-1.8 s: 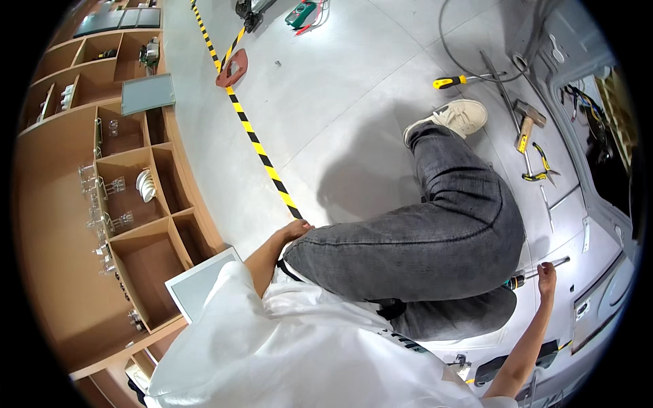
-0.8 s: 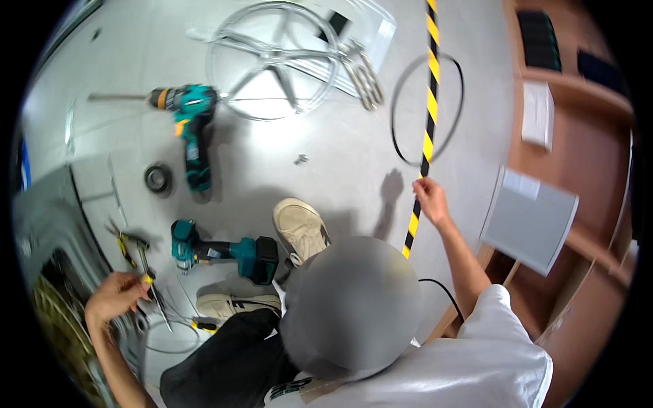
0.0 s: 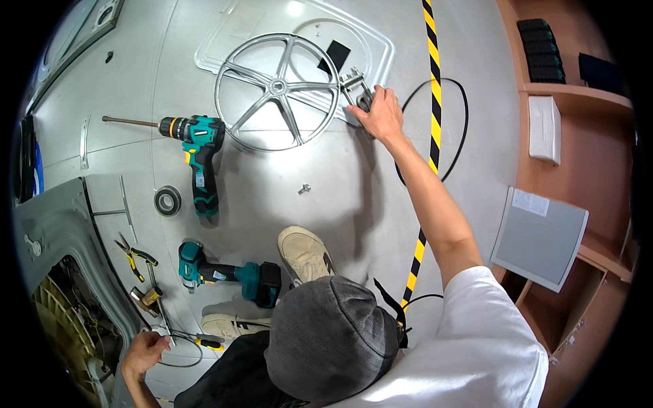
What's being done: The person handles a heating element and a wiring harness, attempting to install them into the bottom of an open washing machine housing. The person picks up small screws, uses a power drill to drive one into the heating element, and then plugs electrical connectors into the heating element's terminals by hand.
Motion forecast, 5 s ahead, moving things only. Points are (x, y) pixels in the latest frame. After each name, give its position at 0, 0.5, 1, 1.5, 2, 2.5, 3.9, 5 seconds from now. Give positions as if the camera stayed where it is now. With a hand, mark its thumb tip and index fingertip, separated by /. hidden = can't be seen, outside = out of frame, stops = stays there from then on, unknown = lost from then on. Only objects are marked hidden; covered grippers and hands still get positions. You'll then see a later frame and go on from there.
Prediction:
metal looped heating element: (358, 93) (362, 98) (368, 100) (342, 151) (276, 227) (245, 354) (229, 359) (221, 321)
teal cordless drill with long bit: (200, 143) (200, 143) (200, 143) (200, 143) (200, 143) (200, 143) (194, 106) (174, 119)
left hand: (167, 339)/(165, 351) (171, 334)/(169, 348) (169, 325)/(163, 339) (185, 278)/(181, 271) (285, 215)/(295, 213) (241, 368)/(246, 356) (230, 369)/(227, 358) (226, 334)/(220, 327)
right hand: (353, 108)/(378, 93) (348, 103)/(374, 86) (358, 107)/(383, 97) (331, 173)/(361, 156) (280, 259)/(297, 218) (255, 220)/(262, 198) (187, 143)/(207, 121) (245, 124)/(246, 111)

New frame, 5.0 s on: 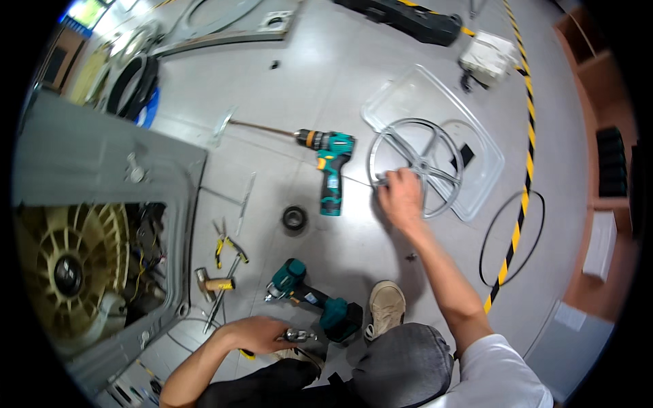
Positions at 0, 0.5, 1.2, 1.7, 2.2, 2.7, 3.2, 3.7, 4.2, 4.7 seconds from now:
metal looped heating element: (296, 336) (298, 331) (255, 329) outside outside (363, 393) (318, 382) (312, 376) (316, 379) (315, 380)
teal impact wrench with 21V battery: (311, 298) (311, 298) (312, 301) (330, 265) (334, 249) (325, 231) (320, 275) stops
left hand: (296, 348)/(288, 340) (300, 343)/(288, 336) (257, 336)/(248, 346) outside outside (357, 382)/(367, 386) (312, 377)/(321, 369) (299, 381)/(303, 372) (298, 388)/(302, 377) (289, 388)/(299, 371)
right hand: (384, 188)/(389, 177) (358, 214)/(359, 207) (319, 314)/(321, 295) (334, 276)/(334, 256) (336, 263)/(332, 245) (330, 237)/(336, 217) (296, 388)/(292, 386) (284, 381)/(283, 378) (287, 385)/(287, 384) (281, 374)/(283, 370)

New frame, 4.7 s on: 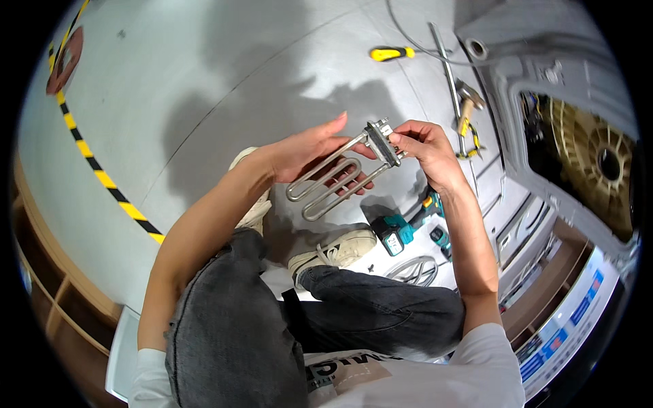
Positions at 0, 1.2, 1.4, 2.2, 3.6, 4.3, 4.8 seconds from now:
metal looped heating element: (344, 171) (271, 134) (260, 120) (362, 155) (344, 179) (322, 175) (333, 179)
teal impact wrench with 21V battery: (411, 219) (411, 219) (411, 219) (411, 219) (417, 212) (405, 188) (411, 196)
small dark metal bolt: (370, 268) (370, 268) (370, 268) (363, 262) (386, 267) stops
left hand: (346, 113)/(374, 161) (276, 86)/(291, 112) (272, 73)/(276, 100) (395, 138)/(370, 140) (376, 169)/(348, 160) (353, 174)/(321, 159) (355, 178)/(338, 170)
right hand: (392, 137)/(389, 139) (415, 230)/(397, 237) (395, 254)/(381, 257) (360, 262)/(363, 263) (405, 206)/(410, 210) (389, 185)/(396, 186) (418, 203)/(427, 204)

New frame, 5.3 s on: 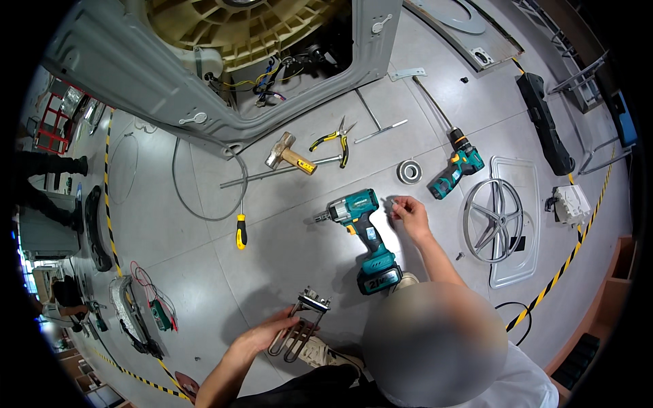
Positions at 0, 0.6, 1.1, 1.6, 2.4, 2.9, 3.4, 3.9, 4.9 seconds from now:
metal looped heating element: (300, 324) (301, 323) (299, 323) (301, 323) (310, 315) (324, 294) (338, 251) (337, 195) (300, 212)
small silver bolt: (393, 204) (396, 191) (404, 184) (402, 189) (403, 204) (403, 214) (406, 214) (407, 216) (408, 222)
left hand: (297, 317)/(309, 309) (297, 316)/(310, 306) (295, 315)/(308, 308) (295, 315)/(308, 306) (309, 308)/(319, 301) (328, 284)/(334, 286) (344, 236)/(348, 247) (345, 172)/(352, 187) (308, 193)/(320, 196)
right hand: (394, 205)/(393, 201) (397, 196)/(397, 190) (397, 192)/(409, 182) (396, 198)/(410, 183) (406, 212)/(409, 207) (404, 221)/(409, 215) (402, 224)/(410, 217) (401, 226)/(412, 220) (405, 235)/(413, 220)

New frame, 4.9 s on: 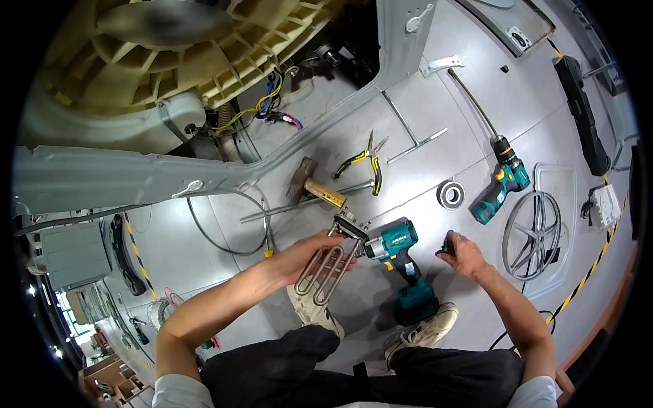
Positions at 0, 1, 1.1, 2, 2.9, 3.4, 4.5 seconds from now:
metal looped heating element: (332, 258) (358, 277) (363, 273) (357, 276) (366, 276) (379, 279) (380, 285)
left hand: (338, 239)/(351, 235) (370, 255)/(379, 251) (375, 255)/(384, 251) (367, 263)/(376, 254) (380, 262)/(388, 255) (390, 280)/(399, 256) (390, 293)/(391, 289)

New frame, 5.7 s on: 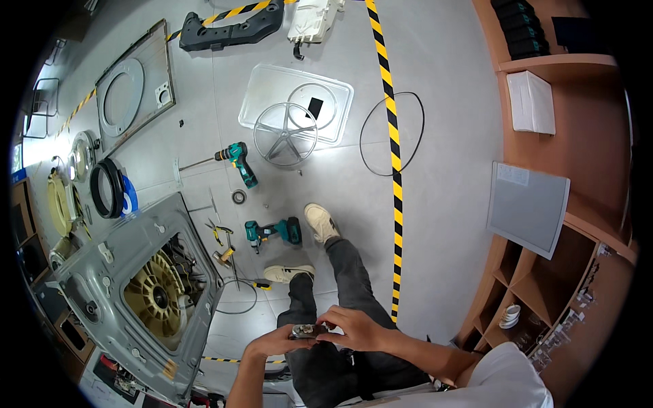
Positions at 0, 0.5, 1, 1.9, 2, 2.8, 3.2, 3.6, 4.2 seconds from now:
metal looped heating element: (305, 333) (317, 322) (280, 329) (237, 356) (244, 357) (380, 333) (394, 324) (353, 314) (363, 328)
left hand: (314, 342)/(316, 342) (324, 326)/(332, 326) (286, 328)/(290, 326) (247, 342)/(244, 351) (255, 342)/(252, 352) (382, 330)/(369, 333) (393, 324)/(382, 326) (355, 312)/(344, 314) (375, 325)/(359, 329)
right hand: (320, 338)/(319, 324) (350, 318)/(349, 308) (355, 324)/(354, 323) (320, 398)/(313, 394) (318, 402)/(311, 398) outside/(252, 407) (238, 399)/(228, 394) (236, 373)/(230, 368) (301, 355)/(295, 353)

